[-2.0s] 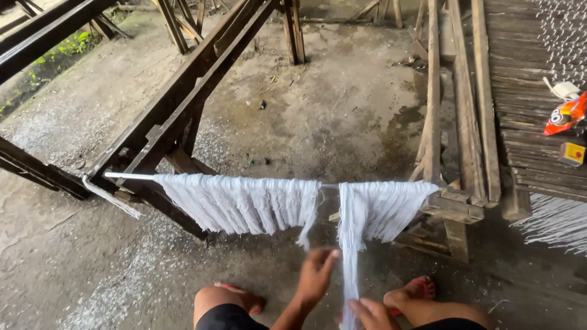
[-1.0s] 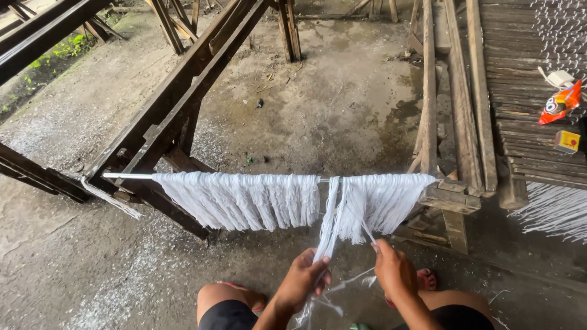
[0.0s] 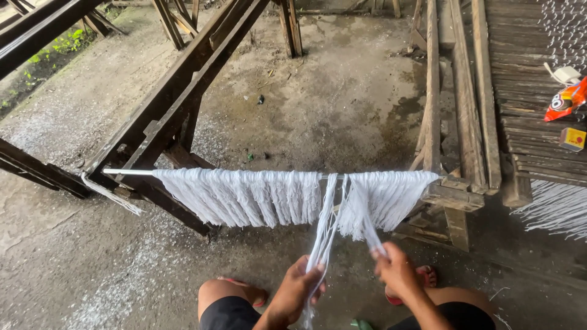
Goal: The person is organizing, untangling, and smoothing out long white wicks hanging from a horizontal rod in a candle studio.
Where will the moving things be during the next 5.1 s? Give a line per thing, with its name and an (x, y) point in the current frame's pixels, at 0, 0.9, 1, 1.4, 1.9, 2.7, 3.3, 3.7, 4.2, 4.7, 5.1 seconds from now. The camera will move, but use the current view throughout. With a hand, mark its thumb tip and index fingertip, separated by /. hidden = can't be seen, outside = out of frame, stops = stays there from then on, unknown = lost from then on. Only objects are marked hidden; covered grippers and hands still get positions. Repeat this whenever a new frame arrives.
bunch of long white wicks: (338, 225) (343, 227) (344, 227) (344, 224) (339, 222) (340, 224) (342, 223) (340, 224) (350, 218) (345, 228) (350, 225)
left hand: (323, 265)/(323, 267) (344, 262)/(344, 268) (347, 259)/(347, 267) (337, 262)/(339, 266) (331, 258)/(339, 265) (329, 261)/(326, 269) (333, 264)/(331, 272) (320, 257)/(324, 266) (306, 259)/(310, 258) (324, 260)/(323, 264) (313, 248)/(314, 254)
right hand: (376, 255)/(373, 258) (351, 269)/(350, 270) (348, 270)/(346, 268) (373, 253)/(377, 257) (344, 254)/(336, 250) (359, 259)/(355, 259) (368, 247)/(371, 249) (337, 256)/(334, 254) (367, 245)/(367, 250) (340, 262)/(338, 265) (356, 262)/(354, 262)

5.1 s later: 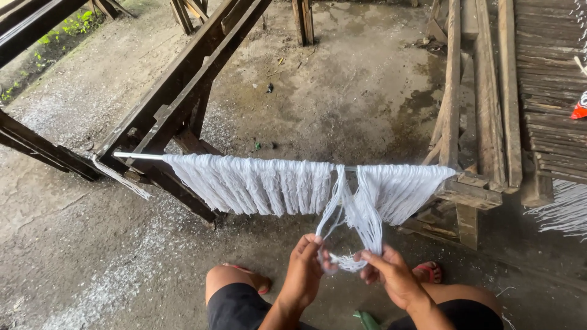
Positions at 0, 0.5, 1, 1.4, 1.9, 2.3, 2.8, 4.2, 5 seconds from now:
left hand: (321, 240)/(322, 247) (320, 257)/(323, 268) (322, 263)/(323, 272) (341, 256)/(341, 264) (329, 254)/(329, 265) (326, 255)/(335, 269) (318, 255)/(329, 257) (334, 260)/(326, 267) (336, 267)/(327, 272)
right hand: (364, 256)/(361, 256) (377, 245)/(374, 245) (347, 260)/(354, 268) (339, 267)/(347, 273) (355, 260)/(360, 265) (354, 254)/(353, 251) (356, 255)/(349, 258) (368, 249)/(367, 251) (366, 249)/(370, 246)

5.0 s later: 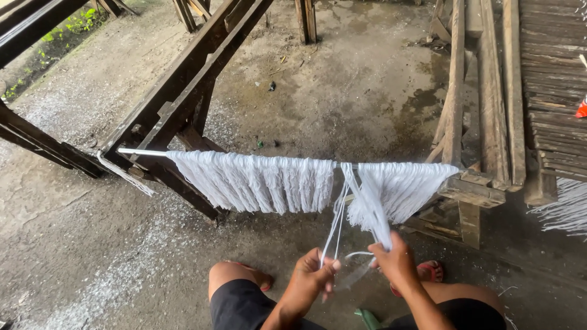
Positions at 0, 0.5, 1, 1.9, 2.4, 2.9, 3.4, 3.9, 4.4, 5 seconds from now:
bunch of long white wicks: (367, 211) (355, 212) (363, 216) (352, 220) (351, 220) (348, 224) (349, 220) (345, 217) (350, 217) (395, 210)
left hand: (339, 264)/(331, 268) (340, 254)/(342, 267) (345, 292)/(349, 304) (364, 254)/(365, 262) (356, 260)/(356, 265) (356, 262)/(355, 264) (347, 253)/(351, 259) (337, 247)/(340, 255) (350, 258)/(352, 264) (339, 293)/(338, 277)
right hand: (369, 247)/(373, 244) (340, 245)/(345, 253) (357, 257)/(351, 266) (360, 250)/(360, 256) (361, 259)/(357, 257) (384, 245)/(383, 244) (359, 249)/(356, 248) (357, 251)/(358, 256) (349, 247)/(349, 258) (410, 256)/(412, 257)

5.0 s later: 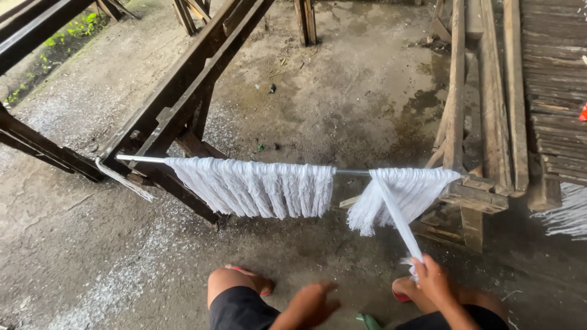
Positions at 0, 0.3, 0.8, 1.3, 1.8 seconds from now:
bunch of long white wicks: (396, 216) (367, 202) (361, 203) (357, 202) (353, 204)
left hand: (339, 302)/(338, 286) (310, 208)/(310, 196) (306, 176)/(319, 166) (314, 180)/(320, 171) (313, 181)/(316, 172)
right hand: (411, 262)/(413, 264) (367, 242)/(367, 231) (367, 183)/(366, 183) (364, 183)/(360, 185) (345, 220)/(340, 231)

